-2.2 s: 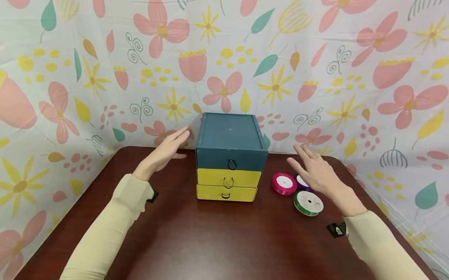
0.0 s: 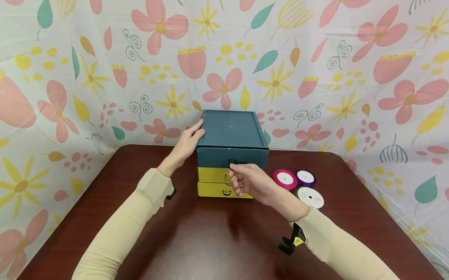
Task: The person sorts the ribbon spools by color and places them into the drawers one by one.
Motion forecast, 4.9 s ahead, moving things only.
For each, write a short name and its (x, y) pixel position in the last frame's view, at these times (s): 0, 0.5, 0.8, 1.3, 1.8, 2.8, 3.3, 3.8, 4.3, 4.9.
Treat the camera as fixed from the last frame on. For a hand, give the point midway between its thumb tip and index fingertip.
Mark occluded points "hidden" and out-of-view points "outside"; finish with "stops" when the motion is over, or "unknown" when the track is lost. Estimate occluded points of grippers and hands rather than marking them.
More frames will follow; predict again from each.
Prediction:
teal drawer: (232, 158) (232, 159) (233, 160) (232, 161) (233, 162) (233, 165) (233, 167) (233, 170) stops
right hand: (237, 171) (238, 175) (239, 176) (239, 181) (240, 185) (240, 193) (241, 198) (241, 204) (242, 209) (244, 230)

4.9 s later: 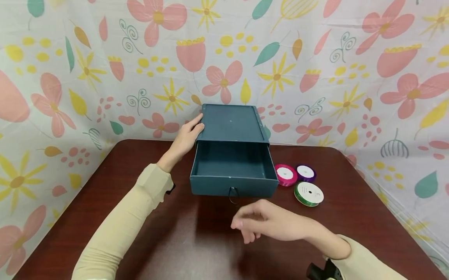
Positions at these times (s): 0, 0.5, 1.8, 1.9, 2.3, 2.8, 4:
pink ribbon spool: (285, 175) (285, 175) (284, 174) (284, 174) (284, 176) (283, 174) (282, 163)
right hand: (244, 227) (272, 211) (284, 173) (284, 173) (284, 175) (283, 174) (282, 164)

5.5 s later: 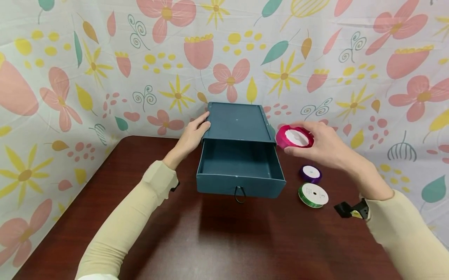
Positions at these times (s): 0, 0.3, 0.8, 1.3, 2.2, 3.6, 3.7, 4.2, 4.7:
pink ribbon spool: (295, 138) (289, 137) (268, 143) (252, 153) (245, 159) (243, 165) stops
right hand: (295, 139) (288, 137) (269, 143) (253, 156) (247, 161) (246, 219) (244, 215) (247, 207) (246, 202)

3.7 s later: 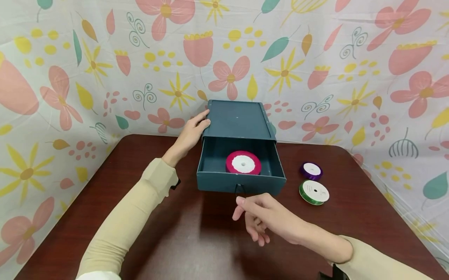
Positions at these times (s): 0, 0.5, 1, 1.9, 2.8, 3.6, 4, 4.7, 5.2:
teal drawer: (241, 166) (240, 166) (241, 164) (240, 158) (240, 153) (240, 150) stops
right hand: (244, 213) (247, 205) (246, 200) (247, 183) (246, 170) (245, 164) (245, 162) (248, 171) (238, 178)

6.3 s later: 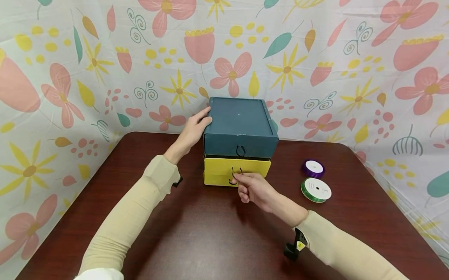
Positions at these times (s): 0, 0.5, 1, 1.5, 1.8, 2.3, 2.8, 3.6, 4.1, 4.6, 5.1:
yellow drawer: (237, 167) (237, 169) (238, 170) (238, 171) (238, 172) (238, 173) (238, 175) (239, 177) (239, 179) stops
right hand: (240, 179) (241, 183) (241, 187) (241, 192) (242, 194) (243, 197) (243, 201) (243, 208) (243, 212) (242, 215) (246, 223)

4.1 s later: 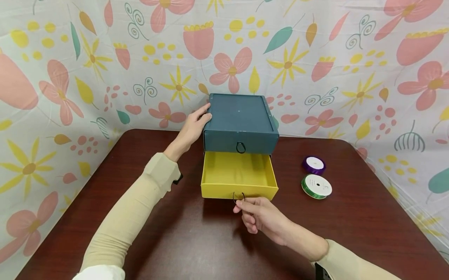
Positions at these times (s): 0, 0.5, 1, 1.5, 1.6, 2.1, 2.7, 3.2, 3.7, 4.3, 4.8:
right hand: (243, 209) (242, 213) (247, 220) (272, 206) (280, 197) (300, 181) (309, 175) (313, 175) (314, 178) (313, 185) (317, 186)

